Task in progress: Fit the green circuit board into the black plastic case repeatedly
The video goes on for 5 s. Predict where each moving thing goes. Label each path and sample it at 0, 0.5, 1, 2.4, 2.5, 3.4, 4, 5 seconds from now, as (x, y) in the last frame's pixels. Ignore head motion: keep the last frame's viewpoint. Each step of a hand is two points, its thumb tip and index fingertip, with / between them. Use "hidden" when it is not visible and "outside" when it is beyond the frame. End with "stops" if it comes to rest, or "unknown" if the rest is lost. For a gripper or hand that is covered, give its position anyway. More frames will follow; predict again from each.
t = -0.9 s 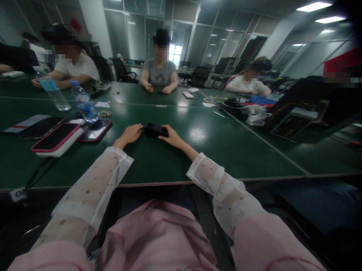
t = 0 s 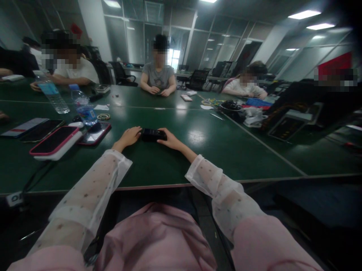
black plastic case: (153, 135) (154, 135) (154, 135) (154, 135) (154, 135) (173, 126) (173, 126) (155, 126)
right hand: (157, 141)/(157, 131) (156, 142)/(157, 129) (156, 141)/(158, 130) (156, 141)/(157, 131) (156, 140)/(158, 130) (172, 129)/(179, 123) (177, 121)/(188, 115) (158, 133)/(159, 123)

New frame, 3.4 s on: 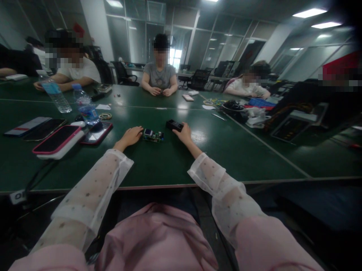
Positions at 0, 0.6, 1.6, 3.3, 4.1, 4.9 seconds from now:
black plastic case: (175, 126) (174, 126) (156, 126) (153, 134) (153, 134) (156, 132)
right hand: (174, 129)/(181, 123) (178, 121)/(189, 115) (160, 133)/(161, 122) (157, 138)/(159, 126) (158, 139)/(158, 130) (161, 137)/(161, 131)

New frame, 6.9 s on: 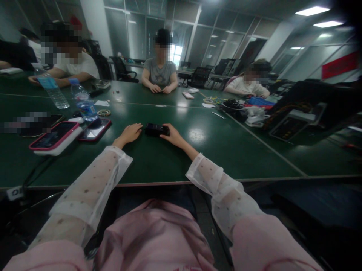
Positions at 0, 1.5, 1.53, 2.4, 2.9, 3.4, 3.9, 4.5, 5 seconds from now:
black plastic case: (157, 130) (158, 130) (158, 130) (157, 130) (158, 129) (174, 114) (180, 121) (176, 122) (178, 122)
right hand: (161, 136)/(161, 126) (160, 135)/(162, 127) (160, 135)/(162, 128) (160, 136)/(162, 125) (160, 135)/(163, 125) (172, 120)/(180, 114) (180, 126)/(185, 120) (172, 122)/(174, 119) (161, 134)/(160, 127)

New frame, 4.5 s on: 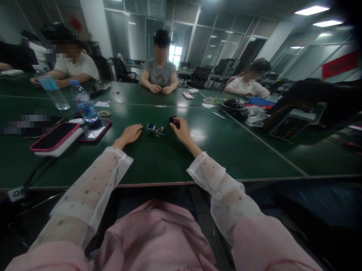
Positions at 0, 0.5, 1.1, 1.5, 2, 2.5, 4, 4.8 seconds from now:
black plastic case: (176, 122) (178, 123) (178, 123) (177, 123) (172, 118) (157, 131) stops
right hand: (172, 123)/(174, 119) (161, 135)/(160, 127) (166, 128)/(165, 123) (176, 127)/(177, 120) (174, 123)/(175, 115) (163, 135)/(159, 126) (161, 138)/(158, 127) (160, 138)/(158, 127)

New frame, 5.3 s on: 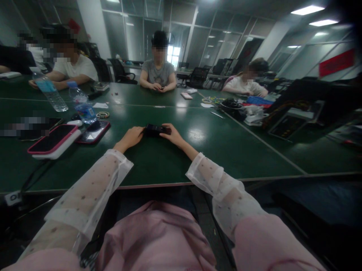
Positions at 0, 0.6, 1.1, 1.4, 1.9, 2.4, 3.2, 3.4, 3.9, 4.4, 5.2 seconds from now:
black plastic case: (157, 131) (157, 130) (155, 131) (156, 132) (156, 131) (156, 131) (175, 122) (173, 124) (173, 124) (173, 124) (163, 120)
left hand: (143, 134)/(146, 129) (143, 134)/(147, 129) (143, 126)/(146, 128) (148, 128)/(147, 129) (148, 127)/(147, 130) (149, 131)/(147, 125) (148, 134)/(148, 127) (148, 134)/(148, 128) (147, 134)/(148, 128) (147, 135)/(148, 128) (143, 135)/(147, 127)
right hand: (160, 135)/(162, 126) (160, 136)/(163, 127) (160, 139)/(162, 128) (160, 139)/(162, 128) (159, 139)/(162, 128) (159, 138)/(161, 128) (176, 127)/(181, 121) (175, 129)/(179, 122) (173, 127)/(178, 121) (174, 129)/(179, 120) (164, 126)/(169, 118)

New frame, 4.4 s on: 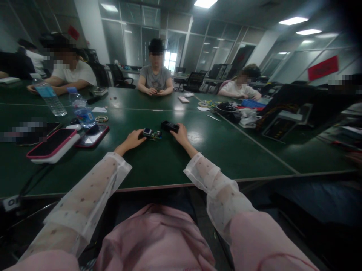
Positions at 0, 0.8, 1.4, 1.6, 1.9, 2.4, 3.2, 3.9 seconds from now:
black plastic case: (170, 127) (161, 124) (153, 135) stops
left hand: (145, 138)/(146, 131) (141, 138)/(145, 130) (139, 138)/(145, 129) (140, 134)/(145, 129) (144, 130)/(145, 130) stops
right hand: (171, 132)/(176, 124) (162, 129)/(166, 121) (158, 142)/(159, 132) (158, 143)/(159, 132) (158, 143)/(159, 133) (156, 144)/(157, 133) stops

